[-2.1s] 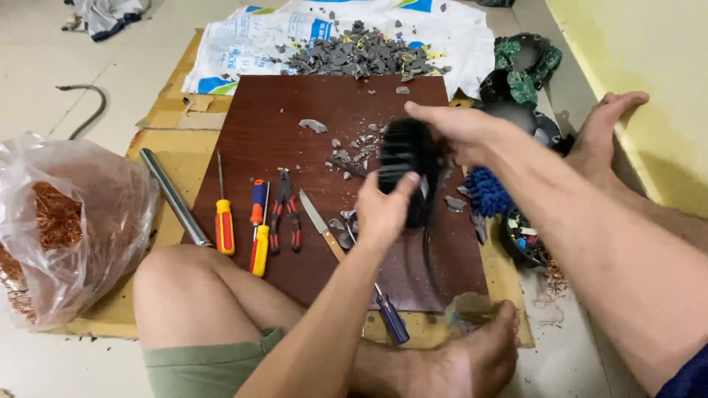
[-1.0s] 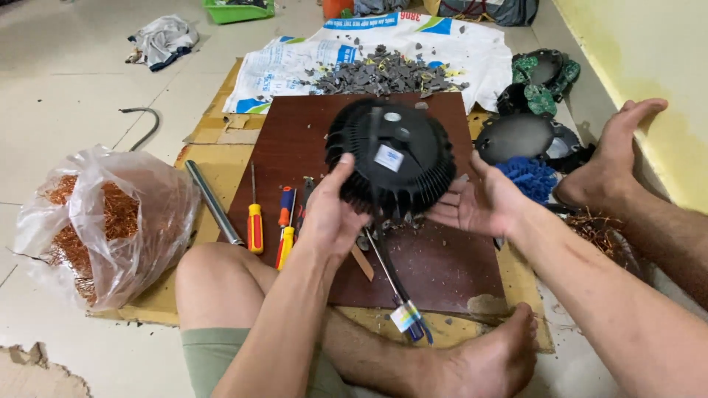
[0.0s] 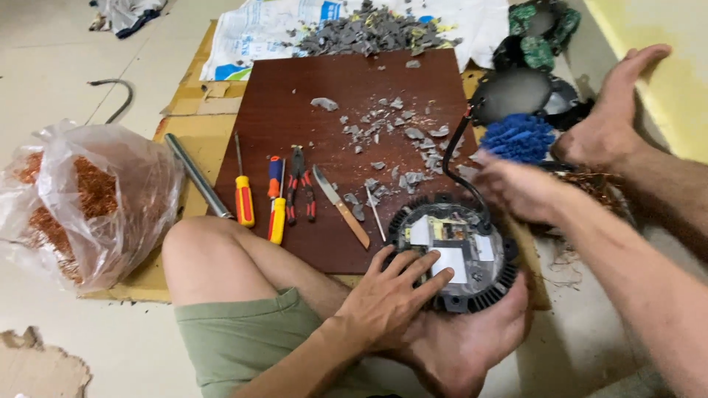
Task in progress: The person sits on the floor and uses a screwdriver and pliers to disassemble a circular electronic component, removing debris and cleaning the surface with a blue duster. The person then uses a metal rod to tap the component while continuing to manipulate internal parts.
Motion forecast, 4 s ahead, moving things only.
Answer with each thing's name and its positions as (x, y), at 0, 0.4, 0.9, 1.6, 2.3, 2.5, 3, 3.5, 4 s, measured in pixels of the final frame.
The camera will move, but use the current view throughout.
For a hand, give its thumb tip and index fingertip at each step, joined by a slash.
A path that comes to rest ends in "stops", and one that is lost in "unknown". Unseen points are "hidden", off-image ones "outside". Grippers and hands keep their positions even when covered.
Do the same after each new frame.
blue microfiber duster: (518, 139) (494, 142) (439, 147) (405, 89) (447, 57) (461, 181) (372, 109) (347, 98) (375, 132)
wooden-handled knife: (341, 206) (341, 206) (319, 155) (325, 170) (320, 185) stops
long dark-blue-handled screwdriver: (376, 216) (376, 216) (334, 177) (327, 175) (317, 220) (311, 217) (298, 208) (291, 203) (297, 184)
loose gray debris fragments: (398, 147) (398, 147) (371, 125) (377, 133) (377, 133) (377, 133) (358, 153) (321, 112) (358, 94)
left hand: (419, 314)/(443, 273) (375, 242)/(382, 227) (366, 238)/(359, 230) (349, 226)/(345, 222) (328, 219)/(313, 222) (325, 214)/(300, 217) (309, 205)/(313, 213) (314, 208)/(313, 210) (328, 198)/(322, 192)
right hand: (479, 159)/(469, 183) (488, 153)/(522, 131) (434, 141)/(432, 134) (469, 168)/(472, 158) (453, 74)/(452, 81) (471, 186)/(470, 185) (388, 108)/(391, 116) (368, 99)/(363, 82) (392, 154)/(385, 134)

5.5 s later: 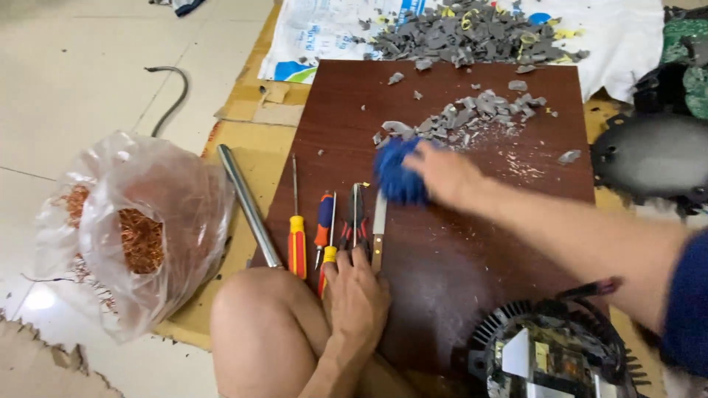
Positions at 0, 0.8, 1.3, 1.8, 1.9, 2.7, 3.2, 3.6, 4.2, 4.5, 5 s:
round black finned electronic component: (553, 359) (553, 359) (553, 359) (553, 359) (553, 359) (548, 367) (597, 310) (584, 320) (583, 303) stops
blue microfiber duster: (403, 170) (512, 101) (649, 218) (699, 292) outside stops
wooden-handled knife: (378, 231) (378, 231) (387, 230) (388, 271) (388, 271) (401, 291) (404, 289) (404, 288) (402, 281) (402, 281) (398, 272)
long dark-blue-handled screwdriver: (355, 238) (354, 230) (358, 236) (355, 260) stops
loose gray debris fragments: (470, 116) (452, 116) (458, 121) stops
left hand: (377, 279)/(362, 257) (380, 274)/(358, 250) (388, 276)/(368, 261) (448, 353)/(426, 333) (442, 343)/(419, 318) (421, 345)/(412, 327) (420, 347)/(413, 327) (433, 352)/(419, 335) (431, 350)/(419, 332) stops
right hand: (432, 178)/(407, 168) (526, 109)/(527, 84) (626, 210)/(639, 185) (619, 255)/(621, 236) (630, 281)/(643, 272) (588, 351)/(637, 327) (645, 292)/(702, 272) (622, 300)/(676, 269) (586, 289)/(582, 260) (583, 285)/(579, 263) (590, 286)/(603, 248)

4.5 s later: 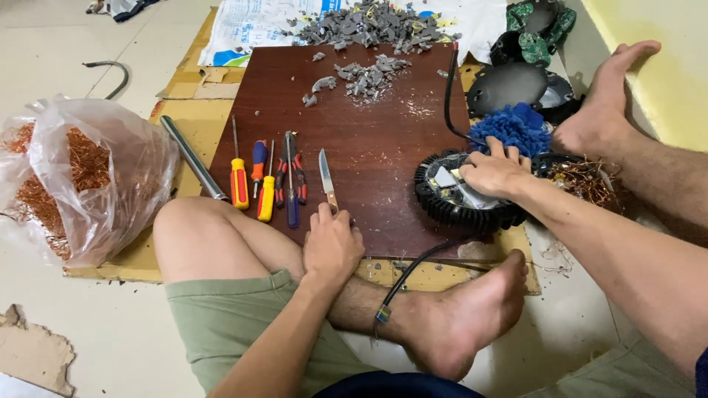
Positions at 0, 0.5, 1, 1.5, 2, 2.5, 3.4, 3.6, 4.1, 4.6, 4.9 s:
round black finned electronic component: (470, 189) (468, 189) (459, 201) (442, 210) (439, 213) (437, 214) (440, 219) (442, 218) (435, 220) (437, 222) (435, 232)
wooden-handled knife: (329, 186) (327, 184) (341, 197) (341, 197) (341, 197) (341, 197) (341, 197) (341, 197) hidden hidden hidden
long dark-blue-handled screwdriver: (291, 184) (291, 184) (293, 168) (253, 162) (267, 179) stops
red-and-black pliers: (290, 171) (290, 171) (290, 171) (290, 171) (289, 157) (352, 193) (367, 194) (360, 195) (344, 198) (354, 218) (360, 232)
left hand: (355, 232)/(344, 223) (353, 233)/(344, 223) (302, 195)/(291, 186) (258, 194)/(248, 184) (310, 183)/(284, 169) (341, 214)/(329, 205) (401, 217)/(392, 210) (391, 220)/(389, 194) (381, 213)/(379, 204) (411, 212)/(398, 215) (399, 218)/(396, 227)
right hand: (463, 171)/(464, 163) (468, 170)/(476, 146) (472, 172)/(497, 156) (480, 149)/(474, 173) (486, 157)/(486, 169) (482, 154)/(479, 172) (485, 154)/(479, 172) (485, 155)/(480, 168) (483, 153)/(478, 164) (468, 162)/(473, 168) (449, 172)/(452, 169)

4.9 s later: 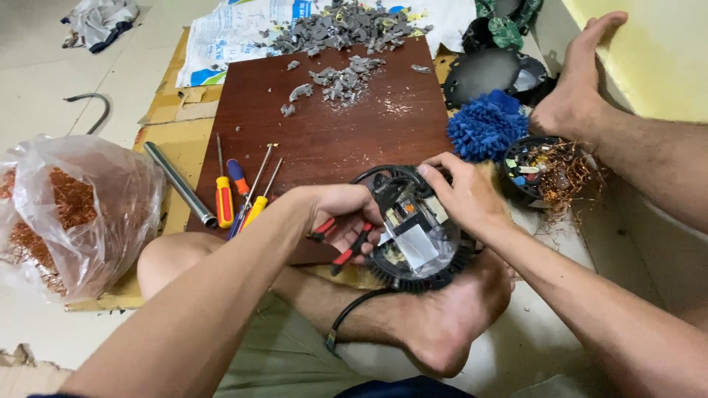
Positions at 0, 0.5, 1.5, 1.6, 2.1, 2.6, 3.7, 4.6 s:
red-and-black pliers: (347, 237) (352, 243) (369, 215) (366, 215) (370, 219) (374, 220) (361, 222) (405, 258)
left hand: (381, 220)/(378, 230) (375, 238)/(369, 252) (357, 223)/(348, 223) (358, 223)/(346, 224) (363, 236)/(346, 230) (375, 229)/(349, 233) (354, 239)/(343, 247) (411, 225)/(424, 242)
right hand: (424, 170)/(428, 165) (406, 170)/(411, 173) (416, 171)/(424, 175) (416, 170)/(422, 174) (415, 166)/(425, 173) (417, 167)/(428, 174) (410, 168)/(417, 175) (428, 168)/(436, 177)

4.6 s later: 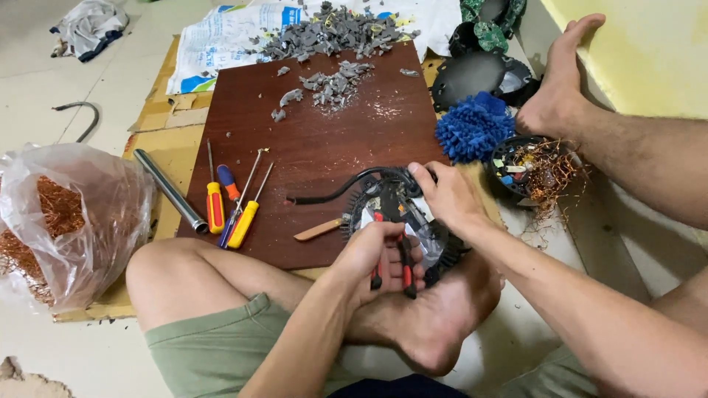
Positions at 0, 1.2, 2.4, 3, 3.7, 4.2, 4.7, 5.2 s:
round black finned electronic component: (403, 226) (418, 209) (419, 208) (418, 210) (418, 209) (420, 209) (418, 200) (417, 201)
wooden-handled knife: (323, 228) (323, 228) (323, 228) (335, 222) (292, 182) (268, 201) (265, 226) (265, 226)
long dark-blue-handled screwdriver: (240, 200) (240, 200) (240, 200) (240, 200) (240, 200) (241, 197) (253, 206) (318, 243)
red-and-black pliers: (392, 256) (365, 230) (272, 221) stops
left hand: (400, 226)/(413, 242) (359, 250)/(348, 234) (375, 282)/(359, 263) (337, 245)/(326, 224) (283, 201)/(280, 206) (255, 221)/(233, 217) (268, 227)/(242, 223) (322, 245)/(325, 244)
right hand: (416, 170)/(424, 178) (445, 174)/(448, 176) (433, 191)/(466, 173) (436, 191)/(466, 172) (438, 191)/(466, 174) (446, 188)/(457, 206) (441, 170)/(465, 152) (440, 170)/(461, 151)

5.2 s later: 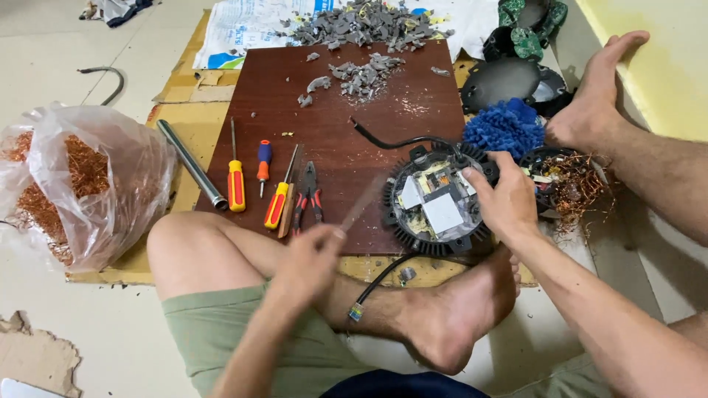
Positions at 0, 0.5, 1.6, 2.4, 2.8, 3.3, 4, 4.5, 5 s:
round black finned electronic component: (440, 200) (439, 205) (436, 207) (437, 216) (439, 212) (432, 218) (425, 218) (426, 217) (433, 216)
long dark-blue-handled screwdriver: (341, 230) (380, 229) (401, 224) hidden hidden hidden hidden hidden (402, 211)
left hand: (342, 233)/(343, 232) (378, 235)/(378, 226) (388, 244)/(385, 238) (379, 236)/(373, 233) (414, 246)/(411, 245) (379, 229)/(379, 225) (362, 233)/(362, 233) (378, 238)/(371, 230) (398, 239)/(397, 229)
right hand: (467, 171)/(491, 154) (462, 176)/(480, 158) (461, 176)/(478, 158) (441, 186)/(462, 185) (446, 195)/(459, 176) (440, 198)/(455, 169) (436, 198)/(448, 161) (431, 196)/(445, 159) (450, 196)/(467, 171)

